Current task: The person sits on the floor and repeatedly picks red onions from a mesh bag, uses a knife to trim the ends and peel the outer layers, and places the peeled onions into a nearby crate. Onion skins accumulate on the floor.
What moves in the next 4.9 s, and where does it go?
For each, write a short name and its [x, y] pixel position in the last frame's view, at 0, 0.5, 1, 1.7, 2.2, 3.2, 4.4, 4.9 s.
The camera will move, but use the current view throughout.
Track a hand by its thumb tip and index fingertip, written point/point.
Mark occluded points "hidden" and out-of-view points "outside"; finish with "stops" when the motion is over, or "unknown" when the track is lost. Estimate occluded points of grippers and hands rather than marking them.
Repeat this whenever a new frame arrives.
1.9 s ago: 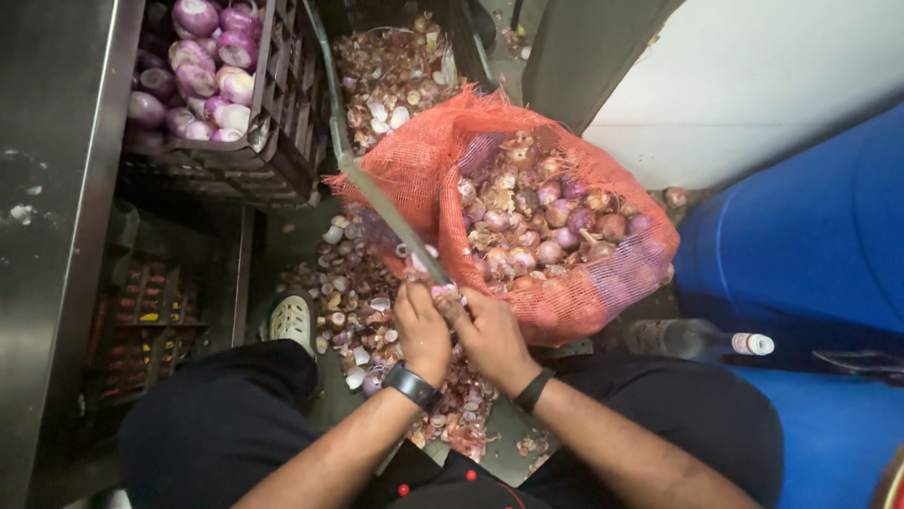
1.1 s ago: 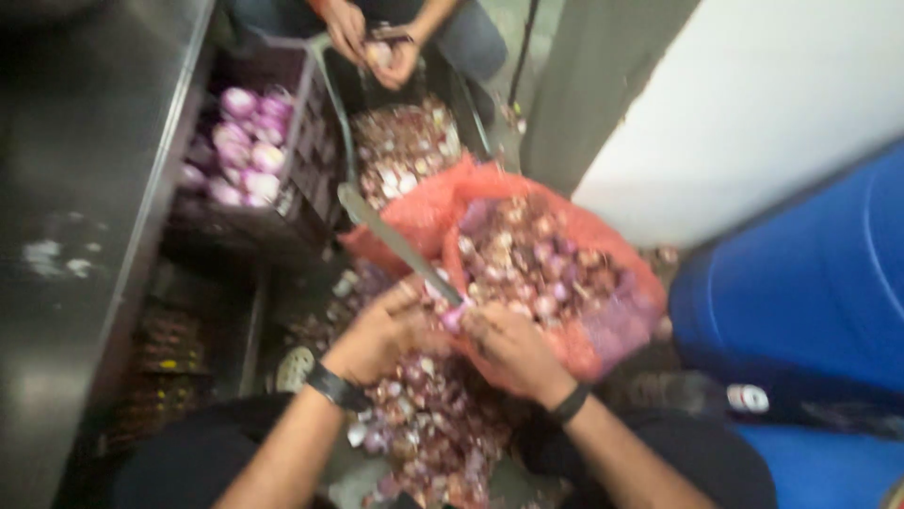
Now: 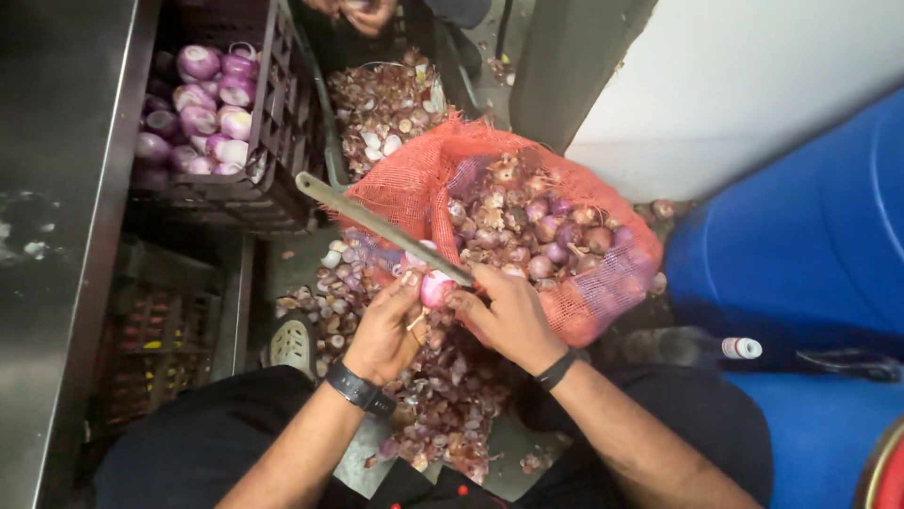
long-bladed knife: [387, 230] [344, 308] [385, 235] [404, 205] [423, 189] [370, 248] [365, 256] [357, 280]
left hand: [412, 280]/[434, 271] [408, 286]/[422, 274] [417, 284]/[443, 279] [440, 296]/[442, 269] [426, 288]/[432, 268] [412, 291]/[431, 267] [416, 292]/[436, 279] [412, 302]/[436, 278]
right hand: [451, 298]/[468, 291] [432, 334]/[456, 327] [436, 313]/[469, 299] [459, 290]/[451, 299] [464, 277]/[466, 283] [450, 297]/[462, 302] [443, 319]/[466, 307] [441, 315]/[466, 310]

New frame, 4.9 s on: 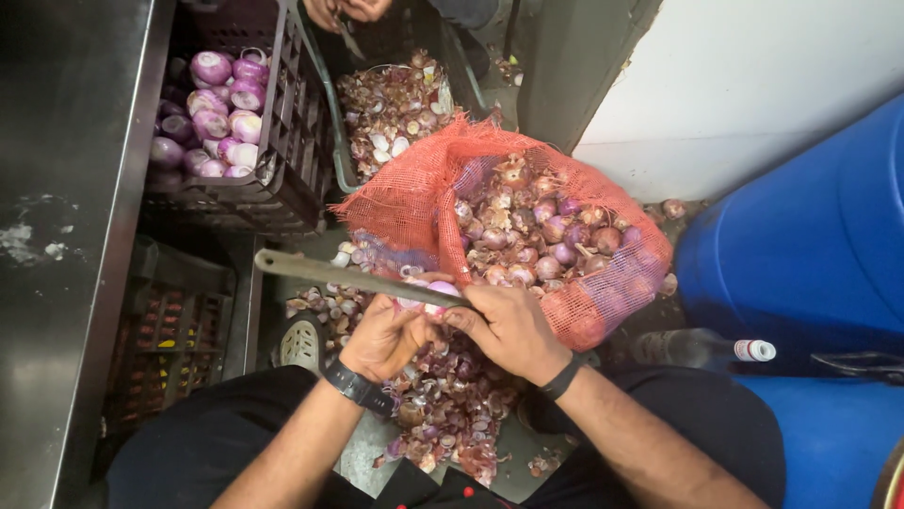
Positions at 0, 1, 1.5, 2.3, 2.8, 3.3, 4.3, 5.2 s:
long-bladed knife: [363, 280] [394, 226] [341, 305] [376, 252] [316, 375] [437, 206] [438, 142] [373, 262]
red onion: [439, 297] [443, 298] [432, 281] [442, 286] [418, 270] [280, 180] hidden hidden
left hand: [418, 302]/[442, 279] [418, 295]/[437, 273] [410, 288]/[432, 271] [424, 287]/[437, 273] [399, 269]/[421, 269] [256, 181]/[289, 175] [554, 257]/[554, 232] [387, 301]/[418, 305]
right hand: [446, 315]/[471, 311] [455, 298]/[472, 294] [442, 326]/[470, 329] [451, 300]/[478, 300] [425, 360]/[454, 350] [463, 292]/[470, 289] [501, 275]/[493, 287] [421, 347]/[457, 320]

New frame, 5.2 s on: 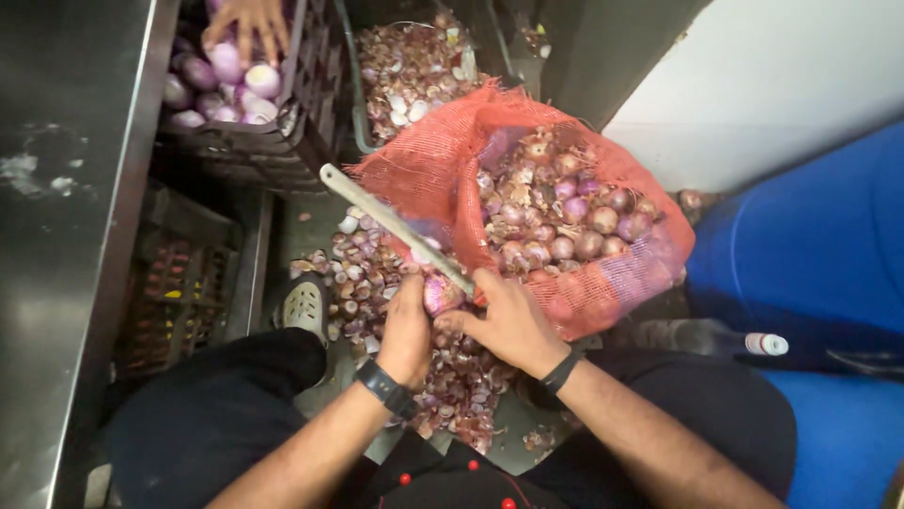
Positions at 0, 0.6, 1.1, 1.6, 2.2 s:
long-bladed knife: [400, 230] [458, 194] [443, 170] [424, 180] [421, 199]
red onion: [441, 294] [457, 269] [468, 244] [470, 252] [463, 265]
left hand: [410, 271]/[440, 278] [440, 259]/[454, 253] [479, 267]/[462, 224] [445, 243]/[446, 220] [441, 241]/[470, 232]
right hand: [444, 320]/[480, 296] [469, 285]/[460, 294] [494, 251]/[488, 287] [488, 261]/[500, 273] [475, 278]/[494, 270]

